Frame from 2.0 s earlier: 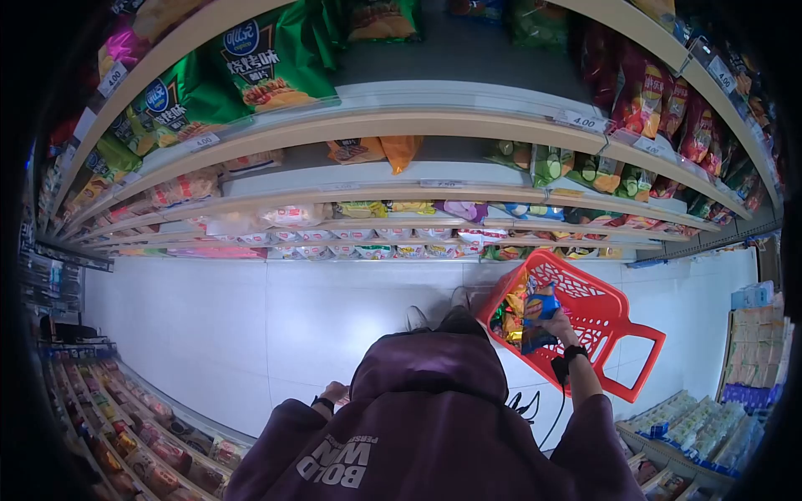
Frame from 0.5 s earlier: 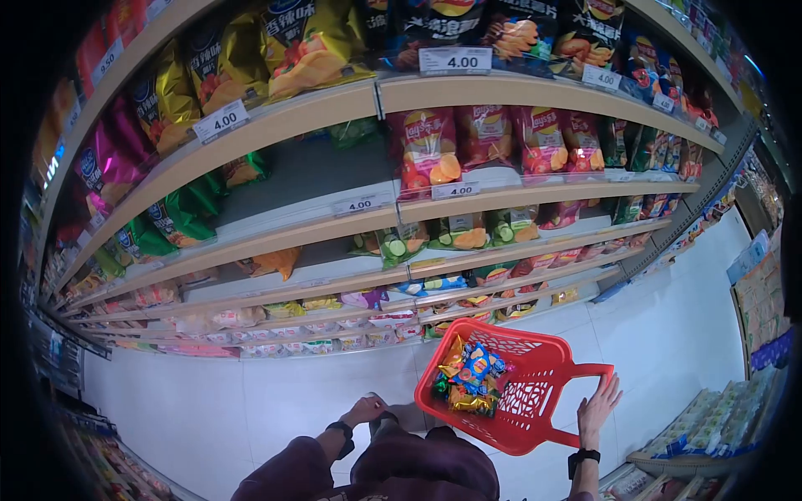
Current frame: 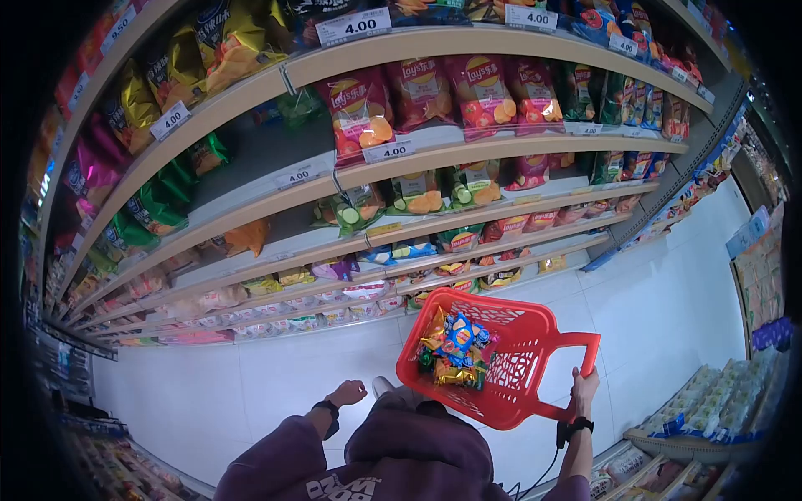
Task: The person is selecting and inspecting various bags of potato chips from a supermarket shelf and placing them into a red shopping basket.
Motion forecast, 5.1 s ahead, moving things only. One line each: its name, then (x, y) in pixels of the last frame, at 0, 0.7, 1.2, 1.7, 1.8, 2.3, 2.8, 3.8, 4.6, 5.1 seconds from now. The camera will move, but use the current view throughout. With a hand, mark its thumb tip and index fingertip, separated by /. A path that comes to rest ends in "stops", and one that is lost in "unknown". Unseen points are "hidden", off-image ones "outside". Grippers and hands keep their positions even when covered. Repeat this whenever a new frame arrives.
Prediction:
red shopping basket: (482, 358) (505, 335) (514, 343) (517, 341) (528, 339) (528, 339) (528, 339) (528, 339) (540, 324) (537, 313)
blue chip bag: (461, 337) (475, 328) (480, 335) (478, 332) (499, 328) stops
left hand: (367, 393)/(362, 392) (345, 405)/(342, 405) (346, 416)/(342, 416) (362, 382)/(359, 382) (354, 382)/(351, 382) (334, 358)/(333, 362) (336, 380)/(332, 380) (349, 136)/(318, 124) (374, 136)/(349, 125) (365, 139)/(344, 125)
right hand: (577, 370)/(584, 367) (595, 317)/(604, 320) (601, 312)/(617, 303) (584, 326)/(605, 310) (555, 336)/(573, 321) (439, 323)/(444, 315) (486, 361)/(496, 358) (481, 296)/(486, 290) (463, 341)/(471, 330) (459, 341)/(460, 340)

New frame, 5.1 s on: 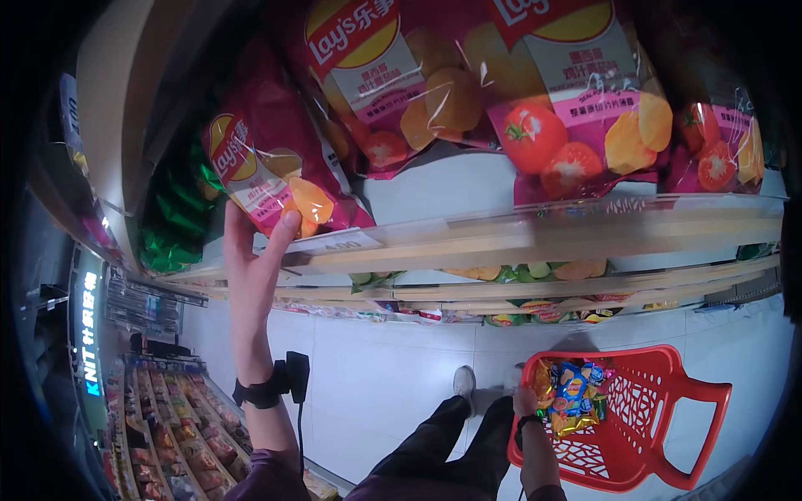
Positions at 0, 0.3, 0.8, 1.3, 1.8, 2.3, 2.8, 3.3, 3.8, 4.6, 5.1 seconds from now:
red shopping basket: (604, 417) (602, 415) outside stops
pink Lay's chip bag: (273, 169) (276, 172) (276, 181) (198, 250) (377, 409) (381, 420) (372, 461) (395, 457) (397, 414) (395, 401) (378, 435)
left hand: (292, 216)/(267, 186) (294, 216)/(271, 194) (277, 227)/(258, 207) (168, 282)/(199, 227) (391, 465)/(374, 409) (364, 437)/(361, 406) (400, 458)/(382, 414) (403, 476)/(406, 423) (386, 446)/(387, 399) (364, 452)/(358, 397) outside/(339, 481)
right hand: (518, 393)/(521, 390) (530, 375)/(546, 365) (569, 424)/(576, 419) (592, 414)/(598, 408) (386, 428)/(414, 374) (373, 466)/(411, 404) (391, 457)/(383, 437) (423, 416)/(446, 406) (416, 444)/(445, 394) (419, 433)/(466, 376) (385, 462)/(409, 402)

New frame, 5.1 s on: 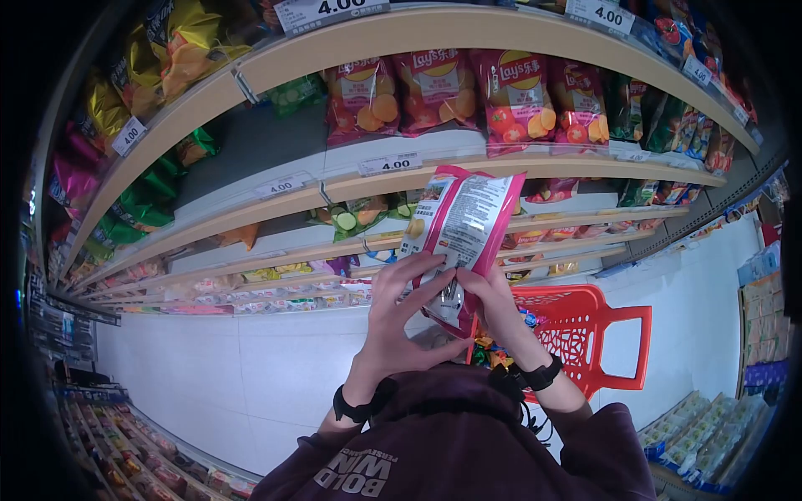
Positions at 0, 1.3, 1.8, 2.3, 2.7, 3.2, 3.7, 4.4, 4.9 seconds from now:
pink Lay's chip bag: (461, 240) (450, 221) (444, 246) (443, 251) (445, 251) (442, 238) (388, 227) (435, 239) (432, 235)
left hand: (460, 335)/(451, 275) (425, 289)/(407, 253) (405, 283)/(397, 246) (404, 286)/(396, 249) (405, 286)/(398, 250) (431, 306)/(411, 265) (417, 297)/(402, 266) (422, 293)/(415, 260) (418, 289)/(410, 259)
right hand: (458, 275)/(453, 246) (455, 279)/(475, 217) (475, 254)/(491, 207) (474, 257)/(489, 211) (474, 257)/(489, 210) (469, 291)/(477, 225) (446, 294)/(460, 237) (461, 272)/(467, 224) (455, 274)/(461, 227)

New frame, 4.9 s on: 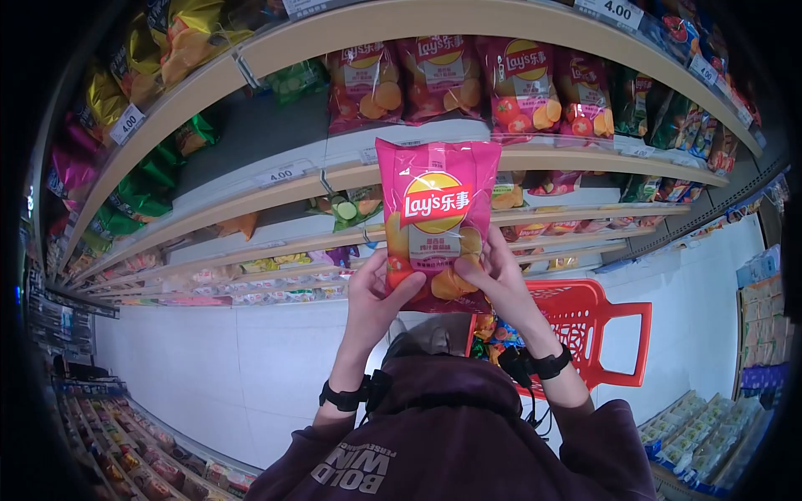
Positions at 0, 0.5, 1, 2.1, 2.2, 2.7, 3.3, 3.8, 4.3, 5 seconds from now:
pink Lay's chip bag: (436, 223) (456, 282) (544, 323) (544, 323) (544, 323) (544, 323) (544, 323) (544, 323) hidden hidden
pink Lay's chip bag: (524, 88) (524, 88) (524, 88) (520, 90) (518, 89) (522, 83) (505, 134) (462, 251) (454, 236) (451, 249)
left hand: (421, 279)/(413, 248) (429, 311)/(426, 296) (427, 323)/(422, 312) (419, 318)/(416, 308) (418, 319)/(414, 309) (424, 311)/(422, 300) (428, 297)/(429, 293) (448, 307)/(441, 267) (435, 305)/(428, 259) (412, 273)/(424, 255)
right hand: (459, 264)/(465, 217) (462, 307)/(473, 269) (537, 354)/(547, 358) (518, 97)/(560, 74) (515, 95)/(554, 73) (538, 72)/(546, 85) (522, 107)/(518, 105) (474, 252)/(487, 236) (467, 278)/(473, 228) (494, 239)/(485, 221)

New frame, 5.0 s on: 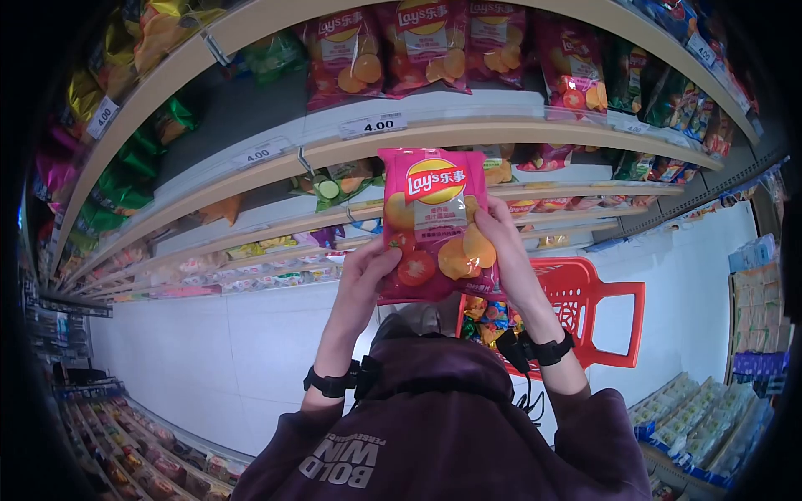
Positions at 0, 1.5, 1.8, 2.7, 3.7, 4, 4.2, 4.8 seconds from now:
pink Lay's chip bag: (435, 225) (433, 224) (432, 225) (415, 197) (429, 227) (420, 245) (400, 214) (417, 182)
left hand: (394, 251)/(406, 232) (389, 252)/(394, 217) (389, 250)/(394, 218) (421, 265)/(384, 213) (396, 237)/(389, 209) (338, 180)/(373, 184) (308, 162)/(343, 165) (315, 149)/(342, 152)
right hand: (480, 214)/(471, 195) (481, 212)/(472, 190) (480, 211)/(471, 191) (451, 254)/(471, 192) (439, 273)/(449, 213) (436, 287)/(440, 220) (485, 259)/(457, 222) (442, 283)/(434, 282)

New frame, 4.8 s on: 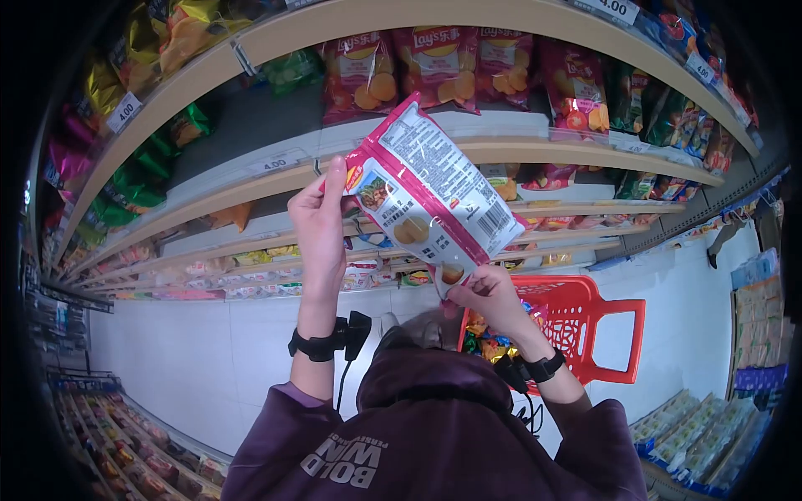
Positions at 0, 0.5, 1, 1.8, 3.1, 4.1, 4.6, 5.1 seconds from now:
pink Lay's chip bag: (426, 198) (417, 223) (418, 248) (440, 256) (424, 209) (440, 211) (426, 214) (430, 249)
left hand: (334, 162)/(359, 166) (341, 173)/(363, 175) (359, 184)/(375, 190) (436, 304)/(426, 259) (410, 266)/(399, 223) (410, 256)/(411, 225) (389, 246)/(391, 218) (355, 236)/(396, 222)
right hand: (448, 294)/(441, 292) (447, 313)/(439, 308) (487, 253)/(457, 241) (460, 246)/(467, 202) (449, 250)/(475, 199) (475, 233)/(467, 200) (481, 243)/(475, 189) (459, 264)/(464, 232)

